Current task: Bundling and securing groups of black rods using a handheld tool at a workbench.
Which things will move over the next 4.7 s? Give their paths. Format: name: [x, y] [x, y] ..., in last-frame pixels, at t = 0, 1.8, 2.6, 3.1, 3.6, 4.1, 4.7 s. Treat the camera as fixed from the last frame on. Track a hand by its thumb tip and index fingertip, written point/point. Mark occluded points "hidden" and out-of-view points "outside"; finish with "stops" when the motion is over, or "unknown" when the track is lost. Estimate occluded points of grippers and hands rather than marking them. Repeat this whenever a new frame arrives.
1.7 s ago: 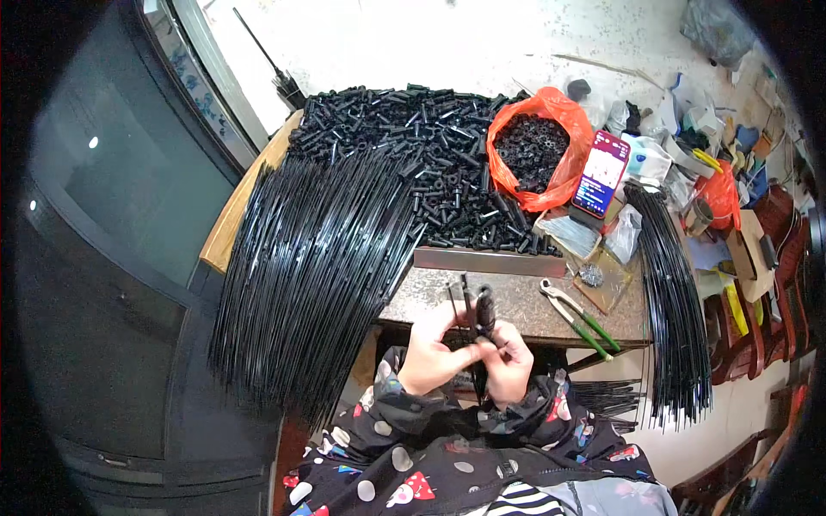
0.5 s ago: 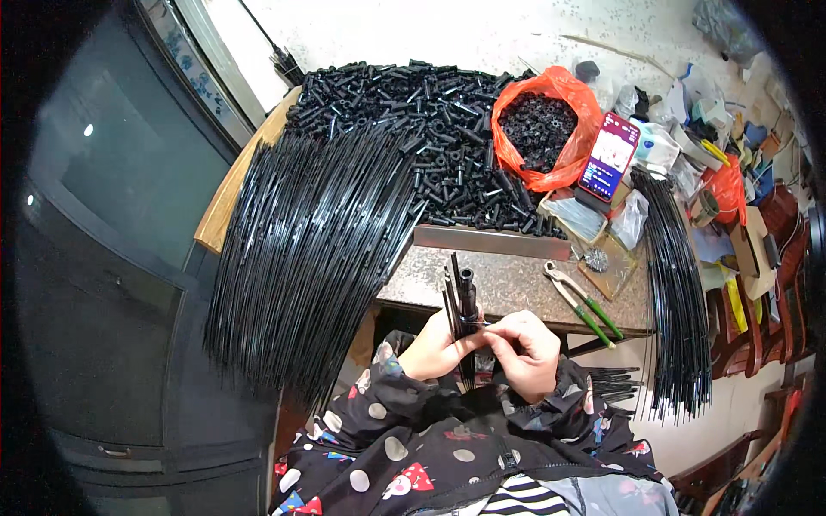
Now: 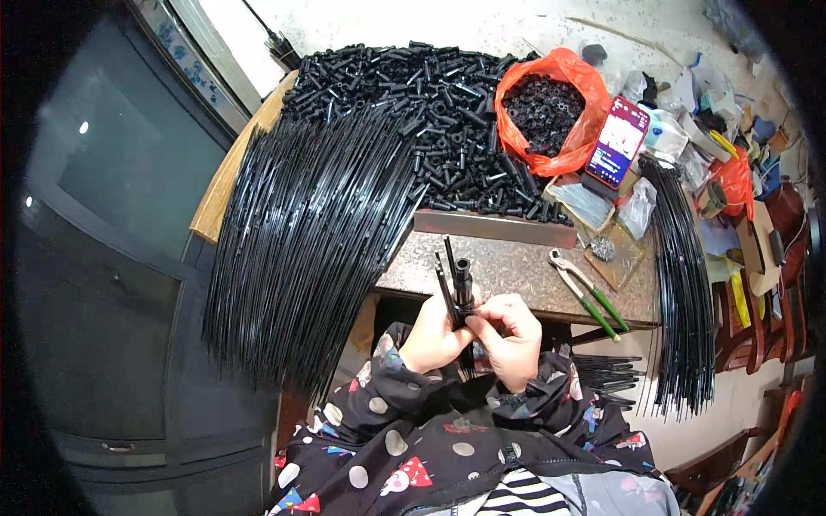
bundle of black rods with plastic hub: [460, 302] [429, 287] [412, 276] [409, 291] [413, 273] [429, 286] [444, 296]
thin metal pick tool: hidden hidden hidden hidden [642, 172] [483, 328] [496, 332]
left hand: [487, 333]/[486, 315] [476, 320]/[457, 320] [462, 308]/[441, 305] [460, 326]/[440, 320] [468, 299]/[449, 297] [493, 312]/[470, 311] [502, 321]/[480, 329]
right hand: [482, 335]/[487, 329] [605, 271]/[611, 256] [624, 235]/[624, 230] [637, 186]/[640, 193] [659, 195]/[661, 195] [534, 369]/[514, 336] [552, 379]/[528, 342]

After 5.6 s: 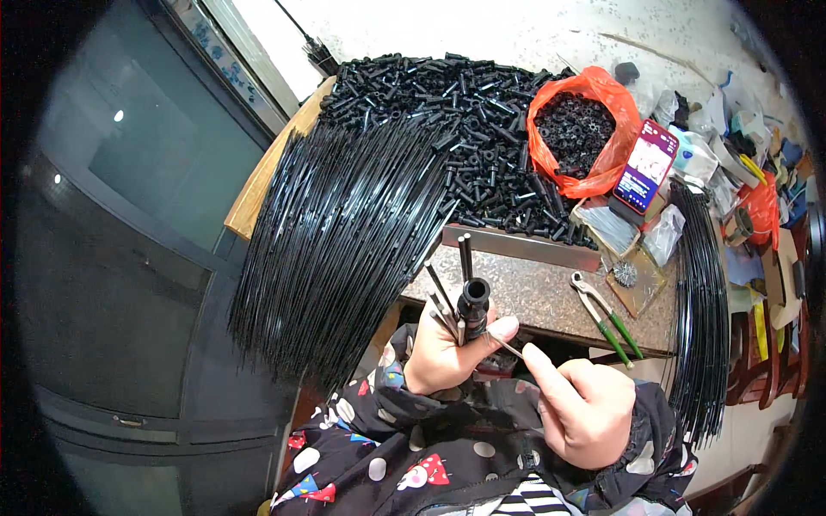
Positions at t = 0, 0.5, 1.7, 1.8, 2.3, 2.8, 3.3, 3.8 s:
bundle of black rods with plastic hub: [469, 313] [456, 311] [486, 317] [483, 311] [479, 309] [484, 309] [488, 310] [466, 299]
thin metal pick tool: [516, 352] [513, 351] [531, 357] [532, 354] [521, 346] [523, 343] [519, 346] [627, 262]
left hand: [521, 339]/[494, 348] [513, 335]/[490, 340] [534, 357]/[511, 358] [535, 353]/[511, 354] [535, 345]/[510, 347] unknown
right hand: [562, 412]/[547, 366] [561, 409]/[545, 369] [566, 386]/[546, 366] [571, 385]/[545, 363] [565, 386]/[539, 356] [567, 388]/[545, 355] [573, 393]/[544, 361] [641, 296]/[637, 282]

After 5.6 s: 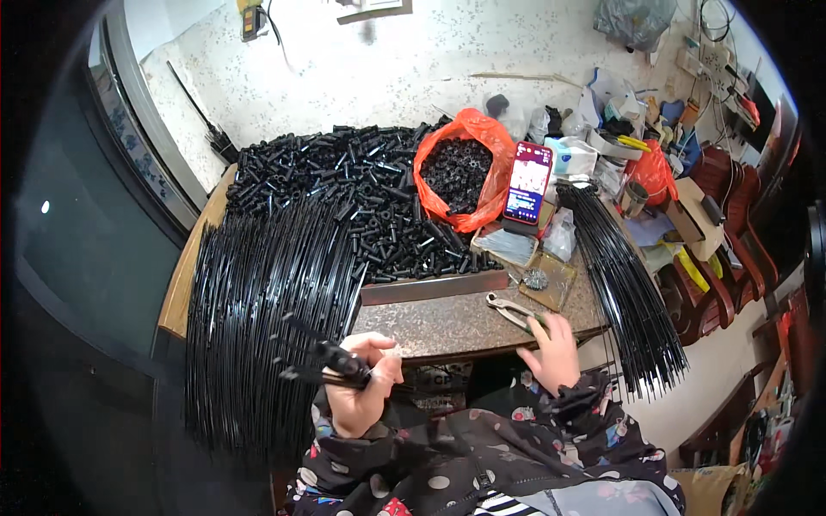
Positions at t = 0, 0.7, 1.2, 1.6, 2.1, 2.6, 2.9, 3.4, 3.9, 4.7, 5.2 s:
bundle of black rods with plastic hub: [343, 365] [375, 331] [385, 343] [366, 351] [385, 337] [402, 326] [394, 332] [386, 344] [355, 354] [339, 348] [330, 347]
green-handled pincers: [520, 315] [486, 355] [461, 393] [452, 410] [461, 401] [480, 383] [474, 380] [473, 378] [481, 328] [447, 376] [441, 377]
left hand: [407, 370]/[402, 356] [449, 374]/[385, 294] [456, 398]/[420, 318] [424, 402]/[419, 350] [438, 402]/[429, 335] [471, 377]/[448, 327] [460, 358]/[441, 343] [457, 356]/[434, 330] [411, 370]/[393, 352] [371, 372]/[382, 350] [371, 366]/[371, 354]
right hand: [537, 370]/[539, 343] [544, 397]/[539, 383] [501, 439]/[487, 419] [482, 465]/[475, 459] [495, 457]/[482, 454] [510, 428]/[483, 411] [504, 424]/[483, 417] [492, 414]/[486, 398] [526, 392]/[514, 374] [522, 403]/[508, 404] [496, 410]/[489, 395]

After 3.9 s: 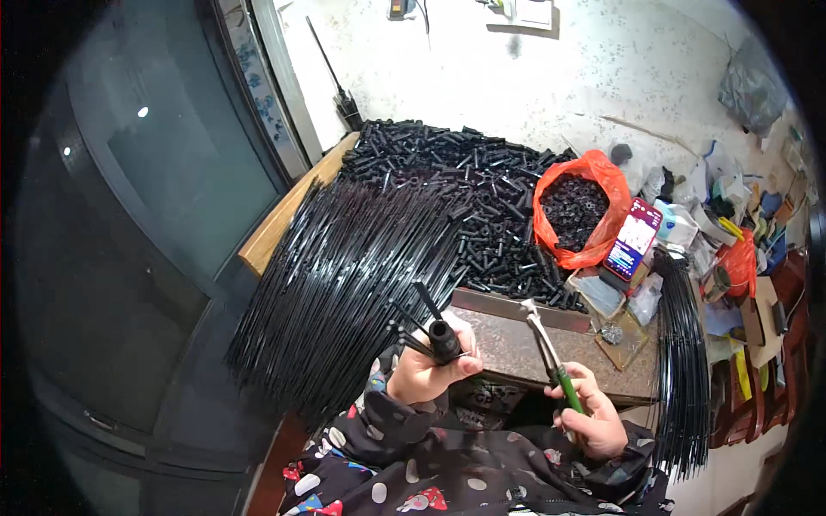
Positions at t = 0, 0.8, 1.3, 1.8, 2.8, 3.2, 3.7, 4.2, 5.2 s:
bundle of black rods with plastic hub: [439, 343] [428, 332] [420, 329] [428, 331] [482, 329] [485, 345] [446, 340] [450, 357] [542, 366]
green-handled pincers: [552, 359] [508, 393] [505, 391] [513, 389] [535, 389] [533, 412] [547, 372] [591, 353] [615, 344]
left hand: [485, 375]/[473, 353] [452, 364]/[465, 348] [453, 359]/[453, 348] [469, 365]/[468, 346] [534, 401]/[520, 333] [543, 384]/[520, 367] [503, 387]/[493, 338] [500, 411]/[491, 353] [578, 409]/[567, 346]
right hand: [570, 432]/[567, 411] [565, 440]/[552, 437] [539, 439]/[538, 423] [548, 435]/[554, 408] [560, 429]/[558, 404] [548, 458]/[525, 428] [537, 417]/[536, 414] [615, 376]/[613, 360] [566, 386]/[577, 377]

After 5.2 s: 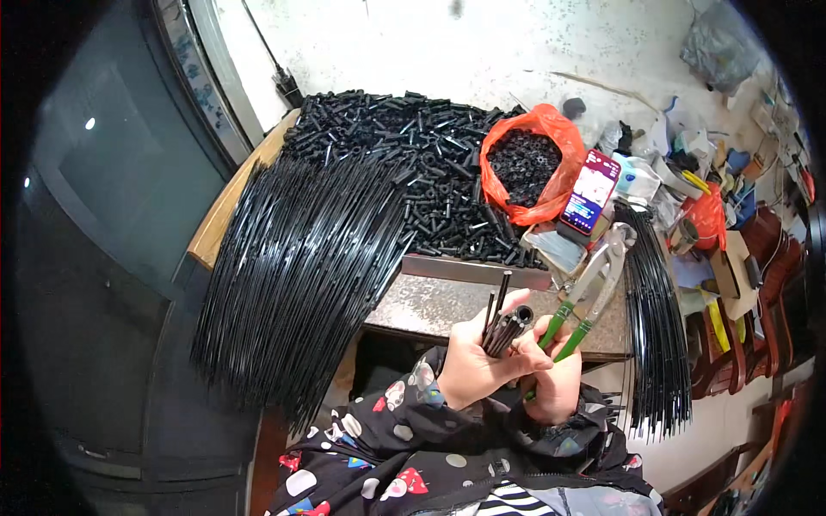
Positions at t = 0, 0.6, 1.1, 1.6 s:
bundle of black rods with plastic hub: [505, 332] [496, 340] [444, 331] [441, 323]
green-handled pincers: [581, 303] [580, 314] [555, 297] [507, 392]
left hand: [548, 373]/[530, 308] [544, 379]/[519, 311] [502, 369]/[489, 300] [503, 364]/[489, 330]
right hand: [533, 351]/[544, 339] [523, 365]/[541, 348] [529, 367]/[529, 353] [532, 427]/[502, 397]

